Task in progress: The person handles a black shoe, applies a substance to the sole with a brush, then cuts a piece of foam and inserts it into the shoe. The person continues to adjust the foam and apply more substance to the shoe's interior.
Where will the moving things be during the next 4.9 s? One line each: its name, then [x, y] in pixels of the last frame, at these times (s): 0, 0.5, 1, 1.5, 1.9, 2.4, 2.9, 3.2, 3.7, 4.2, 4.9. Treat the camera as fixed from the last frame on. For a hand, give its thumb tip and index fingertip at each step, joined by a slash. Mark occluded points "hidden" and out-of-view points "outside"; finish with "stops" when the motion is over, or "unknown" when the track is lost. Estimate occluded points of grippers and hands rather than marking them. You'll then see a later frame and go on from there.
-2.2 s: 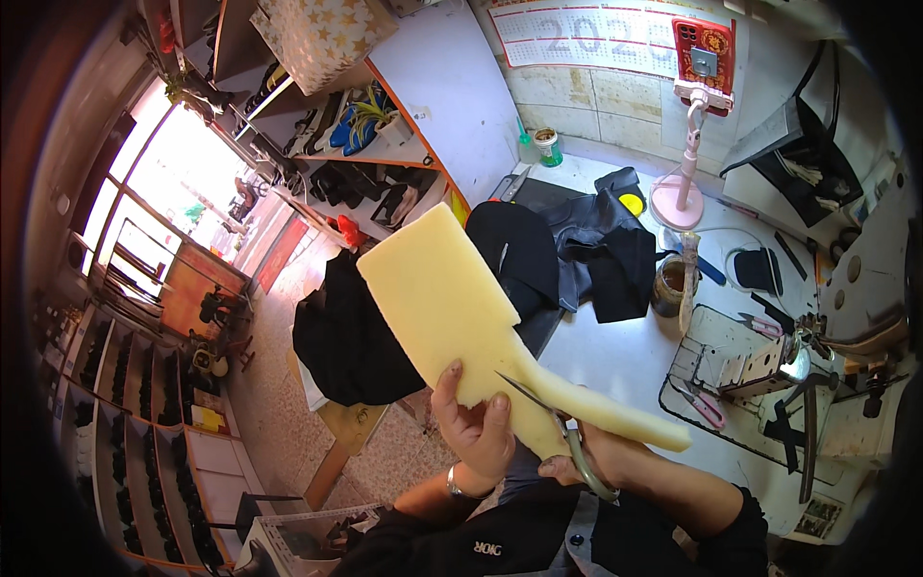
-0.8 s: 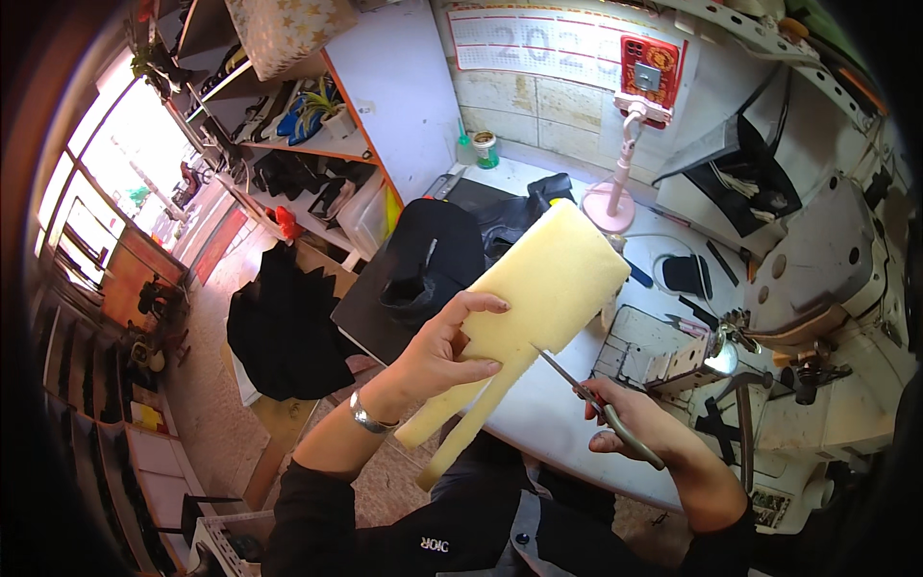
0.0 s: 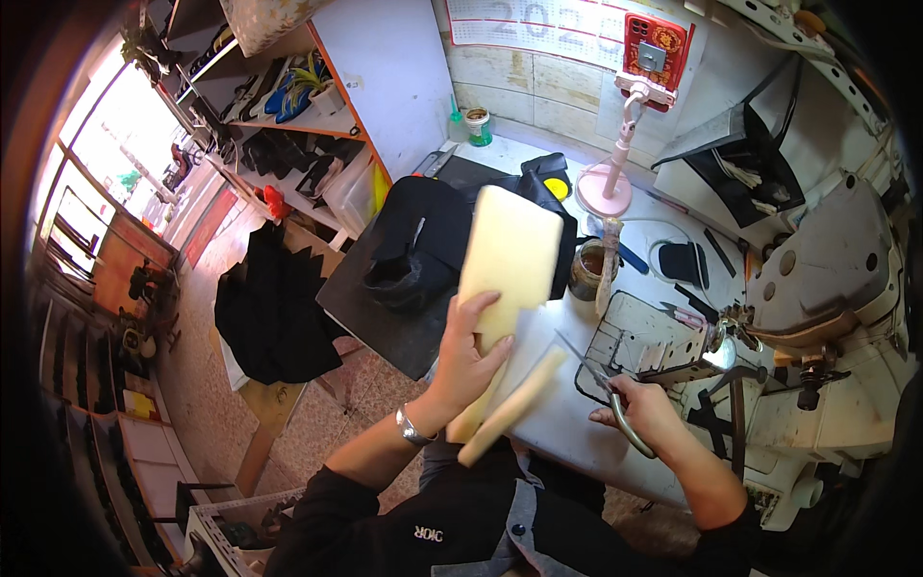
red-handled scissors: [609, 389] [598, 402] [596, 399] [609, 419] [610, 416] [616, 432] [598, 439] [588, 434] [531, 411] [507, 419] [500, 407]
yellow foam sheet: [505, 274] [291, 329] [302, 288] [324, 280] [324, 280] [347, 259] hidden hidden hidden hidden hidden
pale foam strip: [513, 405] [513, 405] [513, 405] [513, 405] [513, 405] [513, 405] [513, 405] [545, 414] [434, 299] [407, 275] [399, 264]
left hand: [508, 337]/[496, 291] [300, 338]/[265, 329] [295, 280]/[280, 297] [329, 320]/[312, 318] [387, 312]/[385, 305] [345, 282]/[348, 279] [328, 347]/[319, 329] [530, 434]/[536, 400] [412, 278]/[443, 273] [373, 242]/[405, 245] [371, 279]/[434, 270]
right hand: [588, 422]/[608, 391] [585, 432]/[603, 392] [579, 426]/[606, 397] [591, 440]/[611, 410] [589, 437]/[614, 415] [591, 442]/[617, 418] [568, 456]/[599, 427] [560, 453]/[589, 427] [503, 456]/[524, 396] [495, 459]/[489, 400] [477, 447]/[485, 392]

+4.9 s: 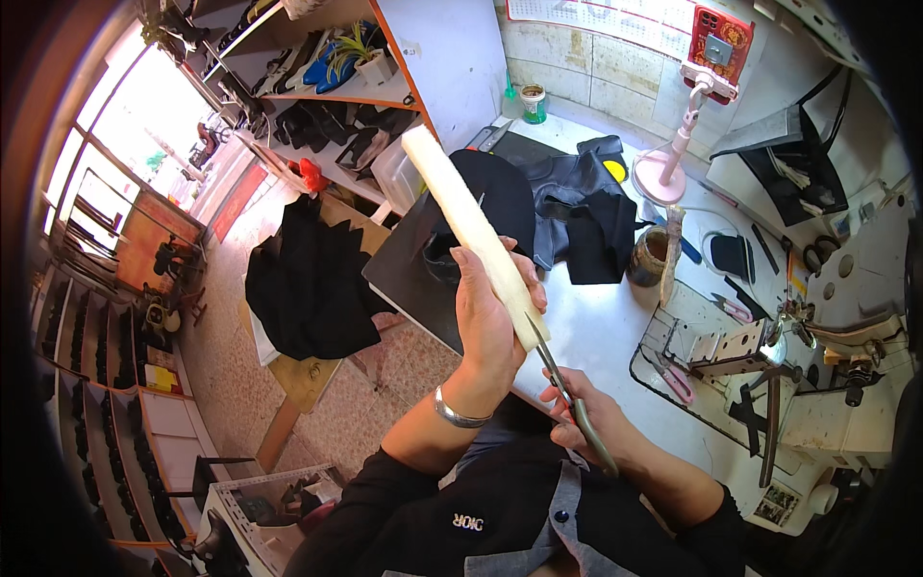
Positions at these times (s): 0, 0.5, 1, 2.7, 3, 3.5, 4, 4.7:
red-handled scissors: [565, 392] [565, 389] [570, 394] [579, 388] [573, 379] [575, 372] [575, 377] [570, 362]
pale foam strip: [476, 238] [465, 237] [470, 237] [509, 252] [504, 263] [521, 276] [520, 277] [531, 311]
left hand: [444, 253]/[509, 246] [432, 264]/[505, 247] [438, 262]/[512, 249] [438, 230]/[526, 237] [422, 203]/[503, 216] [439, 226]/[521, 239] [438, 227]/[522, 239] [431, 206]/[507, 215]
right hand: [545, 434]/[547, 376] [549, 435]/[548, 377] [544, 441]/[549, 383] [538, 433]/[563, 381] [536, 431]/[560, 363] [543, 425]/[550, 363] [542, 428]/[555, 371] [544, 425]/[551, 349]

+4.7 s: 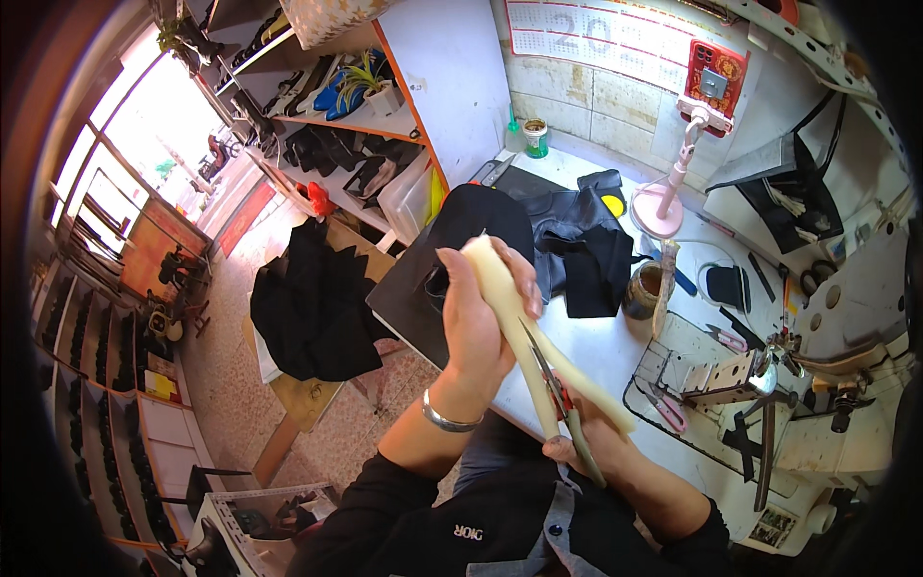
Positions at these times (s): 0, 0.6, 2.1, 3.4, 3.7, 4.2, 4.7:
red-handled scissors: [558, 394] [563, 395] [566, 395] [628, 382] [620, 385] stops
pale foam strip: [522, 346] [534, 362] [548, 388] [464, 392] [460, 372] [471, 328] [499, 353]
black shoe upper: [483, 228] [483, 228] [483, 228] [483, 228] [483, 228] [474, 253] [480, 275]
left hand: [431, 247]/[503, 257] [443, 265]/[518, 272] [476, 268]/[533, 276] [401, 327]/[406, 318] [423, 340]/[429, 330] [437, 276]/[447, 279] [470, 306]/[474, 310]
right hand: [534, 452]/[545, 380] [531, 446]/[546, 381] [532, 442]/[547, 374] [627, 409]/[637, 374] [483, 398]/[487, 375] [491, 339]/[485, 326] [524, 376]/[521, 357]

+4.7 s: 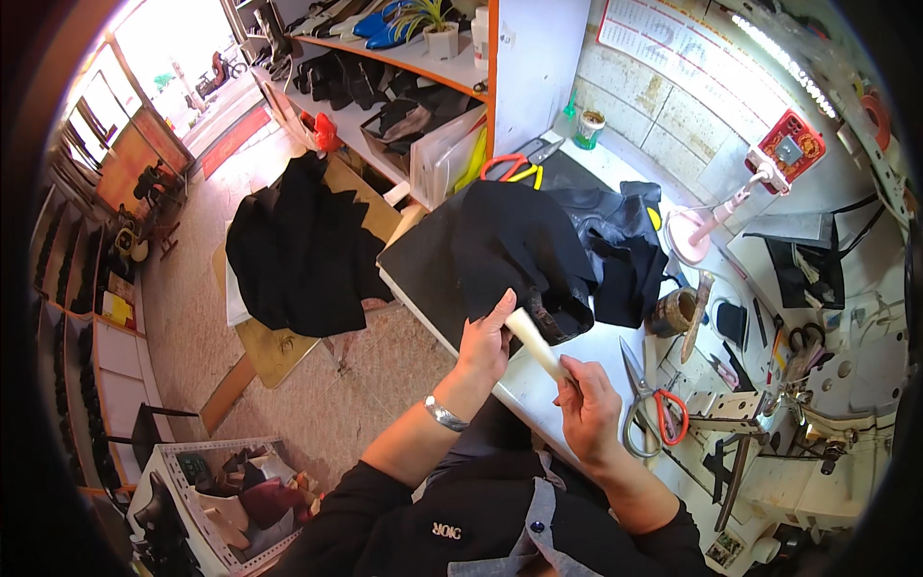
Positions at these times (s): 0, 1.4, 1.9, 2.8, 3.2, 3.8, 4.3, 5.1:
red-handled scissors: [645, 400] [645, 425] [616, 448] [632, 414] [632, 390] stops
pale foam strip: [539, 351] [596, 436] [588, 410] [599, 426] [568, 419] [531, 384] [532, 369] [535, 371]
left hand: [507, 290]/[508, 295] [574, 403]/[581, 398] [581, 413]/[586, 408] [576, 407]/[581, 406] [535, 404]/[540, 400] [508, 366]/[506, 356] [522, 354]/[518, 335] [526, 346]/[555, 319]
right hand: [561, 378]/[565, 359] [633, 457]/[655, 415] [589, 493]/[615, 439] [618, 444]/[640, 413] [620, 425]/[633, 398] [531, 421]/[553, 410] [521, 414]/[538, 405] [531, 407]/[542, 402]

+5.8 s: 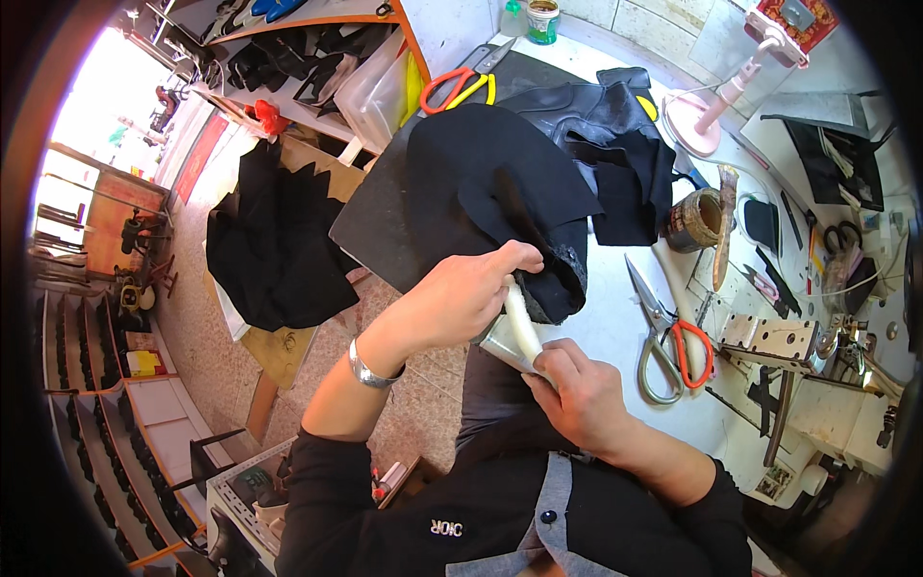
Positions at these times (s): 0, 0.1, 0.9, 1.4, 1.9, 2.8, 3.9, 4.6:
pale foam strip: [524, 329] [523, 329] [518, 299] [522, 298] [531, 324] [527, 283] [517, 291] [482, 319]
black shoe upper: [502, 209] [502, 209] [499, 210] [503, 212] [498, 207] [491, 191] [492, 196] [470, 208]
left hand: [506, 283]/[532, 259] [506, 285]/[533, 263] [536, 350]/[550, 306] [541, 346]/[552, 308] [515, 330]/[526, 305] [503, 279]/[512, 259] [480, 305]/[466, 290] [488, 327]/[476, 301]
right hand: [528, 379]/[542, 370] [529, 378]/[543, 368] [552, 366]/[551, 348] [552, 376]/[550, 356] [554, 358]/[546, 340] [542, 311]/[534, 304] [546, 304]/[559, 279] [510, 319]/[518, 307]

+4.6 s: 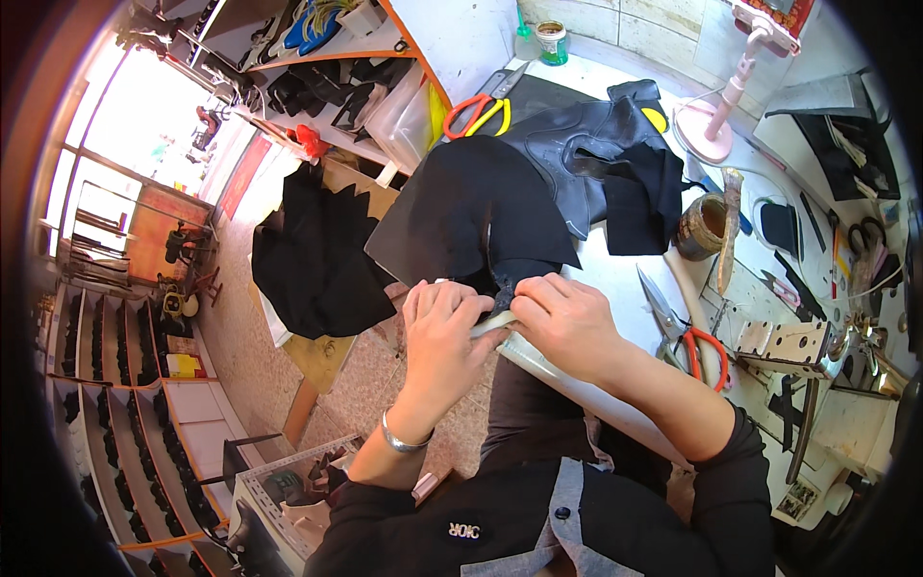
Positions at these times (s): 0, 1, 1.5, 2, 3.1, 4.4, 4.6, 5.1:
pale foam strip: [493, 323] [489, 325] [492, 322] [491, 322] [463, 331] [454, 303] [454, 304] [452, 314]
black shoe upper: [487, 224] [476, 229] [477, 230] [478, 228] [481, 238] [486, 236] [486, 237] [471, 233]
left hand: [499, 331]/[487, 306] [487, 339]/[489, 311] [480, 340]/[490, 311] [487, 336]/[484, 314] [462, 344]/[450, 328] [458, 310]/[446, 309] [461, 310]/[449, 309] [449, 308]/[441, 308]
right hand: [520, 324]/[525, 312] [513, 321]/[507, 314] [510, 314]/[517, 308] [502, 315]/[512, 302] [482, 311]/[478, 291] [464, 303]/[465, 291] [467, 304]/[468, 293] [472, 290]/[473, 284]

